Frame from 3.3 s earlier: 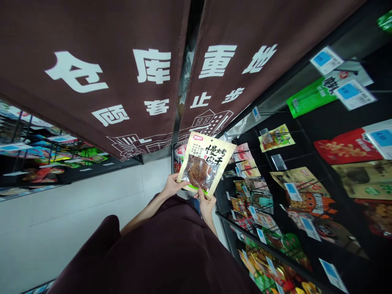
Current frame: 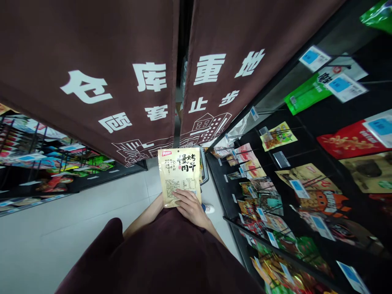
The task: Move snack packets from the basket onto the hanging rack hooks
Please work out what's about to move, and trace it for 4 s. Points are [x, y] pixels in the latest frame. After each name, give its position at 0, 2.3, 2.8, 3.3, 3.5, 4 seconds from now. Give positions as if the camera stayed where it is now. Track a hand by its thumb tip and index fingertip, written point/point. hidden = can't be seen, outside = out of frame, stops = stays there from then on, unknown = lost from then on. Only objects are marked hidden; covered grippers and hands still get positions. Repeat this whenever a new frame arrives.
cream-colored jerky packet: [180, 176] [179, 178] [180, 178] [178, 175] [191, 168] [188, 174]
right hand: [179, 206]/[174, 205] [179, 206]/[175, 207] [180, 205]/[176, 206] [188, 201]/[186, 200] [205, 189]/[206, 187] [201, 193]/[201, 191]

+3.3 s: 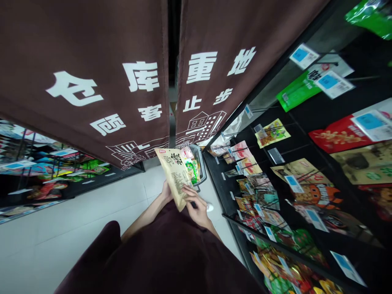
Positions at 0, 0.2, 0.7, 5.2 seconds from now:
cream-colored jerky packet: [175, 176] [188, 169] [186, 174] outside
left hand: [177, 176]/[183, 178] [177, 174]/[176, 171] [176, 169]/[176, 166] unknown
right hand: [186, 201]/[184, 201] [202, 189]/[203, 187] [199, 193]/[199, 191] unknown

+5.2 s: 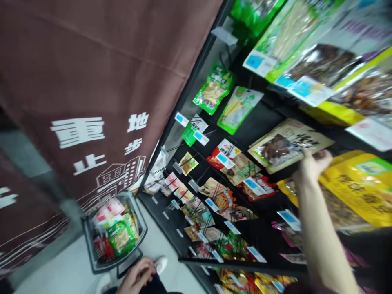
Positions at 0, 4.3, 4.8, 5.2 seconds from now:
cream-colored jerky packet: [287, 146] [278, 150] stops
red and white konjac snack packet: [223, 155] [148, 258] [156, 246] [147, 246]

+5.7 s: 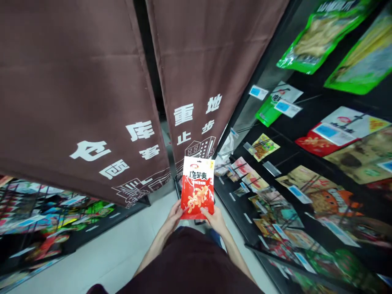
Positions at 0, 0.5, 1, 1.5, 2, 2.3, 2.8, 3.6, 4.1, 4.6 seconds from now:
red and white konjac snack packet: [198, 188] [208, 195] [205, 199] [209, 192] [214, 192] [215, 190] [216, 190] [219, 185] [214, 185] hidden
left hand: [183, 210]/[188, 199] [200, 221]/[199, 204] [202, 230]/[199, 206] [203, 225]/[200, 203] [200, 213]/[200, 202] [199, 211]/[201, 203] [200, 212]/[202, 207] [202, 210]/[204, 205] [198, 206]/[193, 193] [215, 226]/[206, 195]
right hand: [202, 208]/[202, 211] [207, 217]/[210, 218] [204, 223]/[207, 218] [209, 219]/[212, 216] [211, 218]/[212, 219] [211, 217]/[214, 217] [218, 220]/[220, 220] [213, 218]/[213, 214] [205, 210]/[208, 201] unknown

